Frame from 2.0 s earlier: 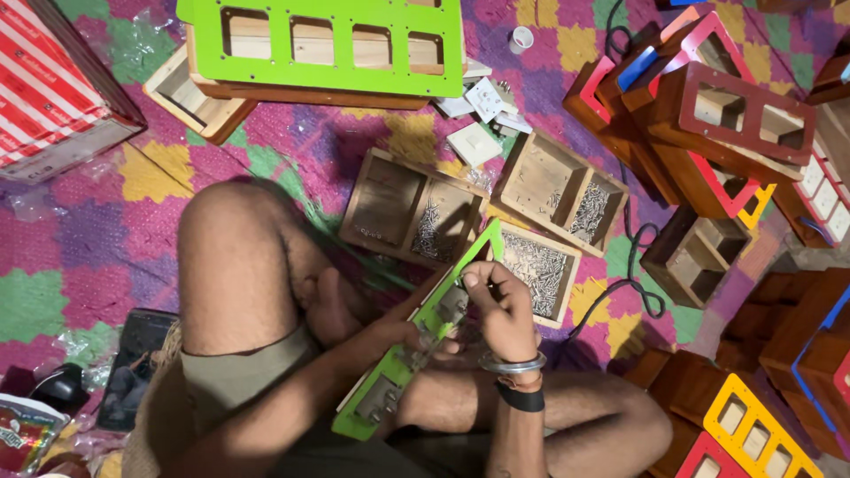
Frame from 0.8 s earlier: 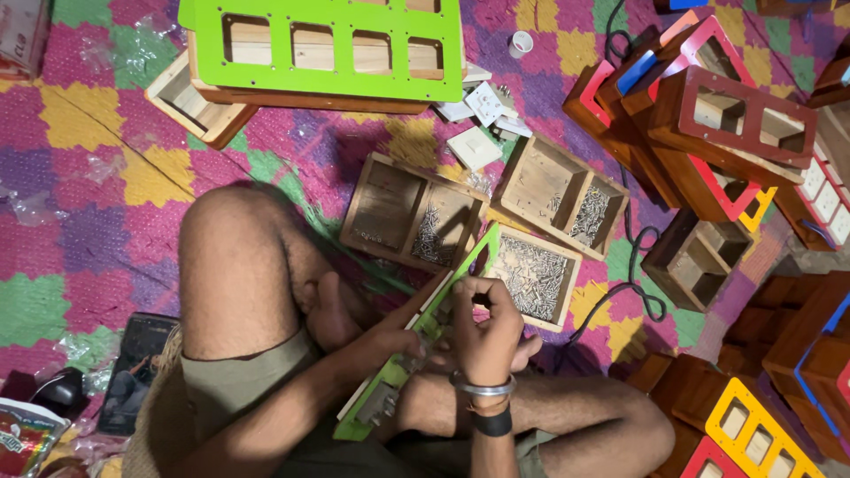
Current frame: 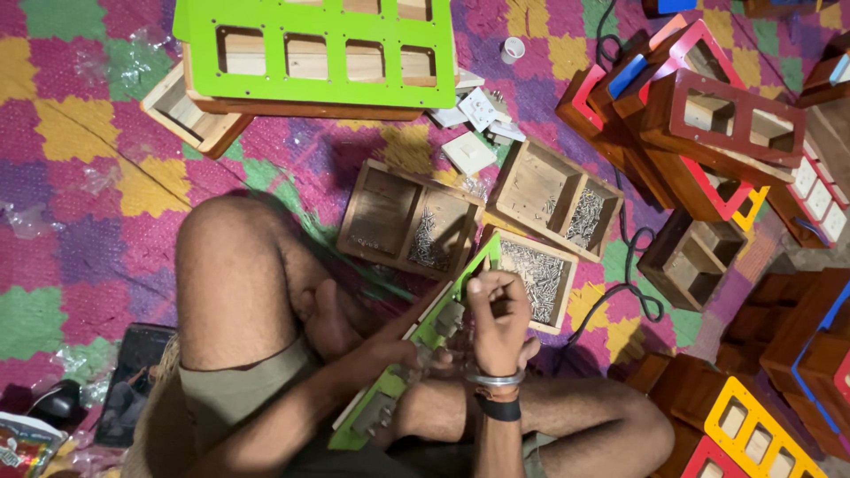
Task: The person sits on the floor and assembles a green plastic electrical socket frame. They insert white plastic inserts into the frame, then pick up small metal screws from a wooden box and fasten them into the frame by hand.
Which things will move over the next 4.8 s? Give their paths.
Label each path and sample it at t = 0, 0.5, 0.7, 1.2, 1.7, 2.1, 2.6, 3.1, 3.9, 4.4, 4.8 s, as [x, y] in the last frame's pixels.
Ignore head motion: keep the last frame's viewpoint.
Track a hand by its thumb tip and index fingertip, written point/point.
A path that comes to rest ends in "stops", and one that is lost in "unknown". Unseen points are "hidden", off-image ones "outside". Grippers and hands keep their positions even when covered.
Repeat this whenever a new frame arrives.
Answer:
green socket frame with three white inserts: [418, 345] [416, 348] [429, 337] [420, 309] [422, 312] [432, 321] [433, 323] [427, 320] [435, 327] [445, 329] [461, 340]
left hand: [417, 368]/[453, 285] [404, 369]/[442, 302] [394, 370]/[440, 311] [372, 346]/[411, 288] [380, 349]/[418, 286] [405, 360]/[438, 294] [409, 363]/[442, 298] [406, 358]/[440, 292] [415, 359]/[446, 299] [444, 368]/[458, 307] [435, 409]/[451, 363]
right hand: [475, 281]/[487, 281] [500, 271]/[502, 260] [514, 264]/[519, 250] [511, 273]/[512, 271] [491, 279]/[494, 272] [473, 315]/[473, 305] [464, 311]/[463, 303] [459, 310]/[459, 297] [464, 296]/[481, 289] [512, 286]/[526, 280] [346, 259]/[336, 275]

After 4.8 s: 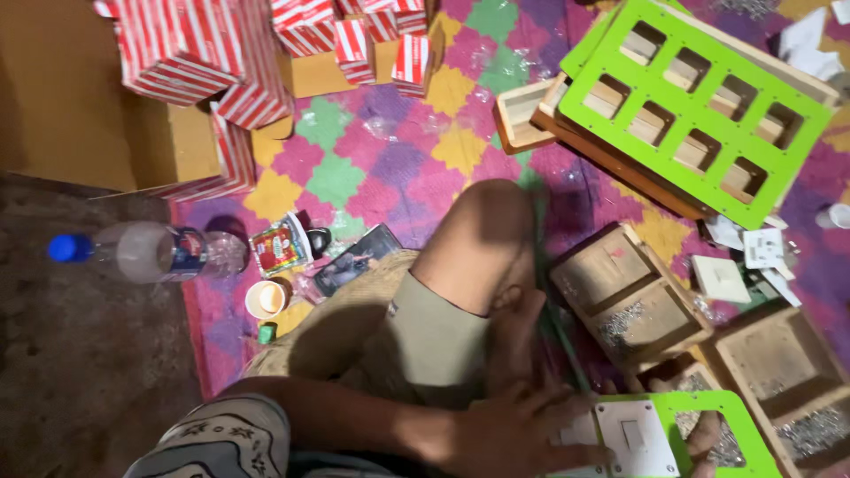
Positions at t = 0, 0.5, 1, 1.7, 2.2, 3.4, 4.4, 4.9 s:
green socket frame with three white inserts: [618, 441] [614, 434] [609, 440] [532, 349] [501, 373] [504, 372] [509, 387] [508, 393]
left hand: [552, 476]/[605, 453] [368, 292]/[365, 251] [564, 450]/[578, 352] [513, 399]/[554, 294] [477, 416]/[534, 336] [487, 413]/[536, 333] [492, 398]/[546, 353] [506, 410]/[550, 361]
right hand: [550, 295]/[531, 300] [697, 411]/[668, 379] outside/[714, 419] [710, 450]/[700, 437] [660, 408]/[673, 410] [634, 314]/[639, 316] [574, 414]/[579, 404] [574, 409]/[583, 407]

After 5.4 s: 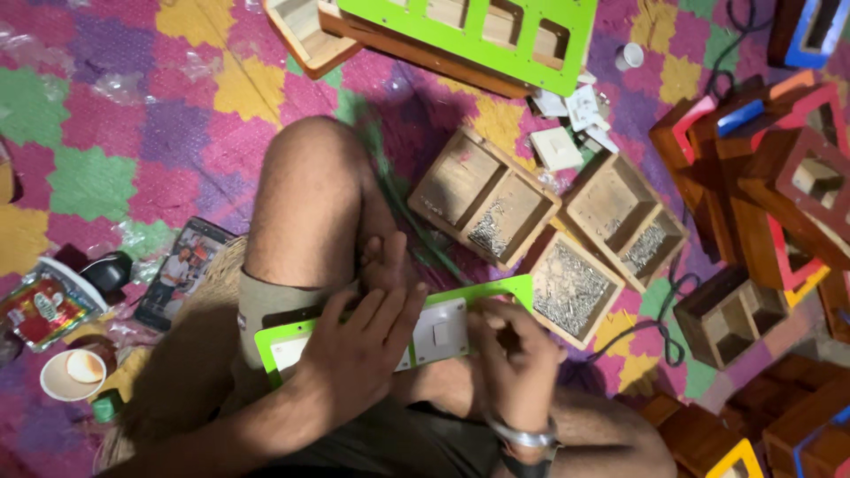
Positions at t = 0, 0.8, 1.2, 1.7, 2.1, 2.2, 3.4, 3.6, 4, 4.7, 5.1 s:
green socket frame with three white inserts: [396, 335] [395, 330] [396, 328] [406, 305] [407, 300] [407, 300] [371, 299] [369, 305] [391, 325] [390, 295] [402, 299]
left hand: [393, 362]/[417, 285] [404, 352]/[416, 286] [411, 352]/[420, 285] [410, 360]/[424, 275] [394, 369]/[430, 237] [388, 378]/[437, 238] [327, 308]/[412, 316] [324, 297]/[406, 317] [315, 293]/[395, 319] [351, 268]/[417, 294] [357, 277]/[428, 288]
right hand: [475, 320]/[480, 308] [424, 329]/[426, 318] [430, 319]/[445, 317] [517, 296]/[528, 275] [517, 272]/[524, 248] [516, 272]/[522, 248] [549, 299]/[522, 299] [529, 287]/[512, 287] [528, 285]/[522, 285] [515, 286]/[516, 279] [515, 286]/[520, 280]

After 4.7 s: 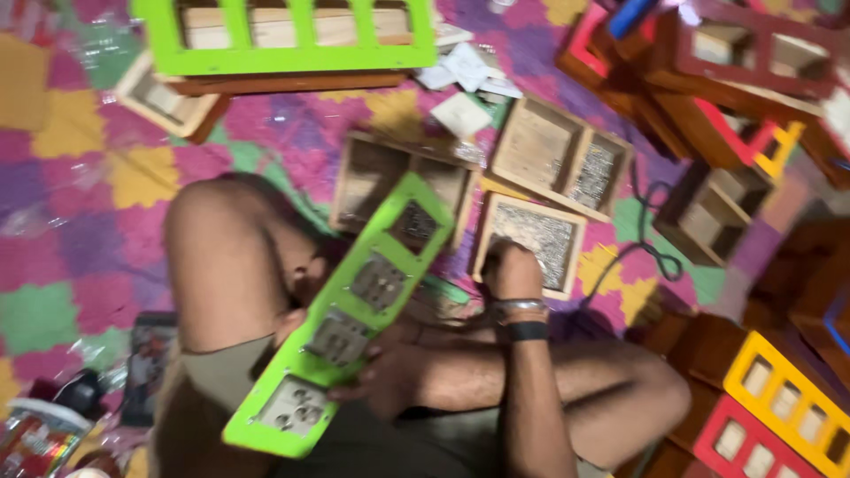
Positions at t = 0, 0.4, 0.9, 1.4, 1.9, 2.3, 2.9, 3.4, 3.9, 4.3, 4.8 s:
green socket frame with three white inserts: [348, 319] [355, 320] [359, 321] [354, 320] [383, 304] [391, 301] [384, 302] [362, 314] stops
left hand: [299, 308]/[375, 307] [302, 315]/[377, 300] [310, 310]/[387, 316] [317, 307]/[384, 311] [354, 286]/[404, 293] [365, 290]/[415, 286] [359, 286]/[412, 294] [333, 304]/[392, 307] [327, 318]/[389, 319] [321, 317]/[388, 313] [322, 312]/[389, 301]
right hand: [488, 259]/[488, 252] [489, 260]/[492, 252] [516, 256]/[521, 252] [494, 265]/[493, 250] [494, 252]/[500, 241] [501, 266]/[508, 251] [517, 251]/[520, 244] [511, 269]/[507, 258] [492, 281]/[500, 274] [488, 271]/[493, 269] [474, 264]/[475, 261]

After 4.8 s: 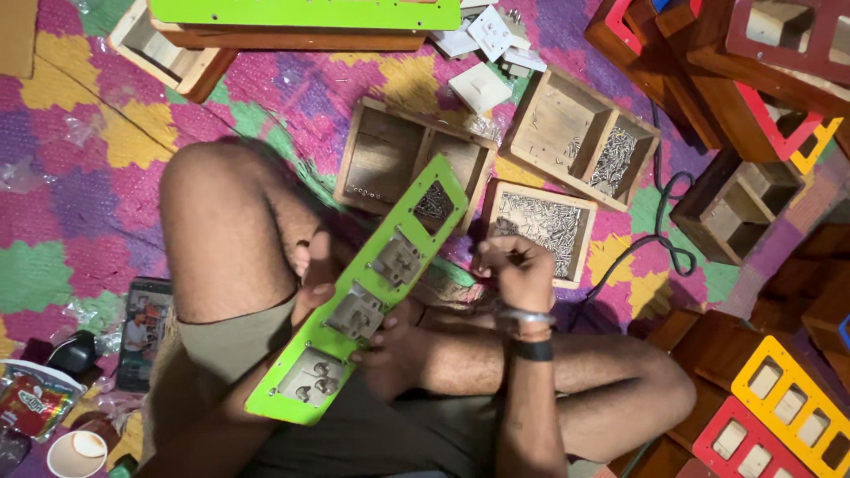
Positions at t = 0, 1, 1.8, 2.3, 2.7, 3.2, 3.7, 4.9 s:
green socket frame with three white inserts: [365, 292] [366, 294] [395, 278] [390, 279] [376, 285] [363, 289] [349, 288] [352, 309]
left hand: [323, 285]/[393, 279] [328, 287]/[408, 292] [363, 288]/[412, 293] [360, 276]/[407, 279] [330, 246]/[400, 279] [316, 274]/[403, 277] [308, 273]/[391, 275] [348, 343]/[386, 251]
right hand: [483, 245]/[483, 242] [434, 258]/[438, 253] [445, 242]/[452, 261] [442, 244]/[445, 255] [441, 258]/[441, 249] [427, 271]/[443, 252] [417, 275]/[421, 255] [467, 226]/[455, 214]

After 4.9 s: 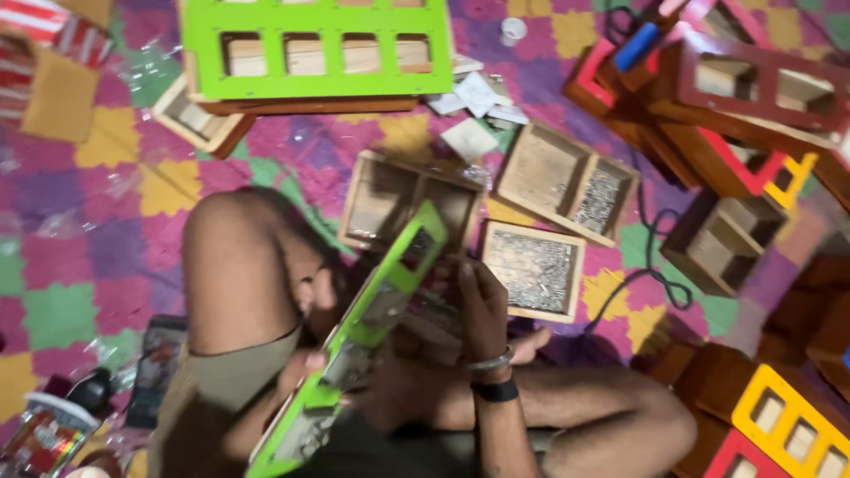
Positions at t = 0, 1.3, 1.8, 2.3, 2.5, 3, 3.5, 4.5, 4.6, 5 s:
green socket frame with three white inserts: [352, 345] [330, 326] [335, 321] [335, 320] [337, 322] [352, 319] [343, 330] [357, 196] [366, 193] [378, 200]
left hand: [347, 377]/[385, 290] [338, 377]/[313, 267] [339, 369]/[306, 271] [328, 367]/[306, 269] [354, 371]/[318, 286] [360, 385]/[326, 281] [345, 397]/[315, 321] [308, 224]/[379, 202] [308, 230]/[385, 207] [328, 226]/[400, 210]
right hand: [462, 266]/[452, 256] [431, 227]/[435, 229] [423, 300]/[420, 296] [367, 321]/[366, 308] [352, 333]/[350, 321] [421, 267]/[450, 245] [433, 263]/[425, 254] [534, 257]/[536, 254] [542, 285]/[544, 280] [505, 298]/[502, 279]

